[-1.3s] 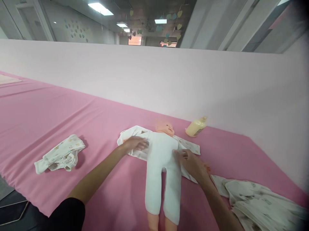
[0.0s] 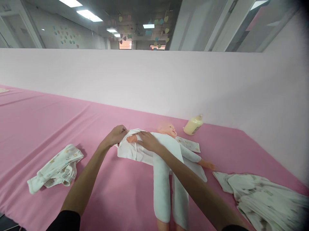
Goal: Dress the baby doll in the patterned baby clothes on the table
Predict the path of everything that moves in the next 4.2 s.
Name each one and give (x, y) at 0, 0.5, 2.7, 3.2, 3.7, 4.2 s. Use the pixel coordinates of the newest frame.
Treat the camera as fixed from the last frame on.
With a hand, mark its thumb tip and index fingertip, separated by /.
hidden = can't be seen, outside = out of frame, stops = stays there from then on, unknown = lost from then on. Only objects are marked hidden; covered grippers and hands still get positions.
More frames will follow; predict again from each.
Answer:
left hand: (129, 132)/(127, 135) (139, 135)/(136, 139) (151, 137)/(145, 143) (150, 133)/(144, 130) (149, 133)/(146, 134) (155, 129)/(154, 132)
right hand: (137, 140)/(136, 137) (136, 141)/(137, 142) (141, 144)/(141, 143) (178, 140)/(179, 146) (176, 138)/(176, 144) (175, 137)/(174, 142)

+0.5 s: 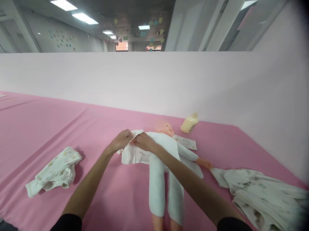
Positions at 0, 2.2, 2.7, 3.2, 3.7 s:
left hand: (135, 135)/(133, 139) (147, 137)/(141, 142) (147, 133)/(142, 130) (146, 133)/(144, 134) (152, 129)/(151, 131)
right hand: (134, 141)/(135, 142) (138, 143)/(138, 143) (175, 138)/(176, 144) (173, 137)/(173, 143) (171, 135)/(171, 140)

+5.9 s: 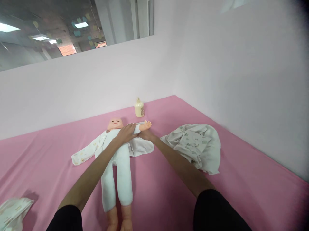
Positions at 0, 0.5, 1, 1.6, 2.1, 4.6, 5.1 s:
white patterned baby shirt: (135, 144) (136, 145) (137, 147) (138, 150) (138, 148) hidden hidden
left hand: (136, 134)/(138, 127) (135, 132)/(135, 126) (136, 132)/(136, 125) (134, 132)/(134, 126) (136, 131)/(134, 126) (127, 134)/(127, 128) (143, 131)/(142, 127)
right hand: (137, 134)/(136, 132) (154, 135)/(157, 140) (144, 149)/(150, 139) (152, 158)/(150, 153) (140, 133)/(138, 133) unknown

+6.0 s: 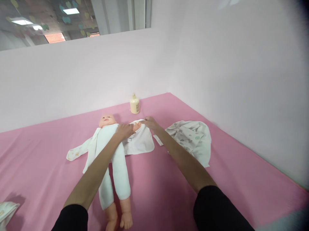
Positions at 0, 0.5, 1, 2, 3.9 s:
baby doll with white cloth body: (109, 148) (109, 148) (109, 147) (110, 146) (108, 154)
white patterned baby shirt: (132, 141) (133, 141) (132, 142) (133, 140) (122, 142)
left hand: (135, 132)/(132, 128) (133, 134)/(132, 130) (134, 133)/(133, 132) (130, 128)/(129, 127) (93, 156)/(93, 159)
right hand: (140, 122)/(143, 123) (143, 123)/(142, 123) (141, 125)/(139, 125) (135, 128)/(135, 128) (124, 148)/(128, 149)

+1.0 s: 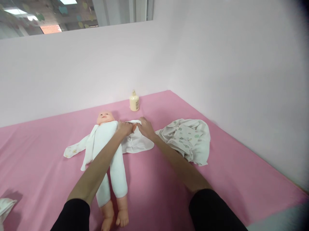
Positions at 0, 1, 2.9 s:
baby doll with white cloth body: (107, 145) (108, 144) (105, 153)
white patterned baby shirt: (130, 140) (131, 138) (120, 140)
left hand: (133, 131)/(131, 129) (128, 126)/(127, 124) (90, 154)/(89, 158)
right hand: (139, 122)/(138, 123) (134, 126)/(133, 126) (122, 147)/(126, 147)

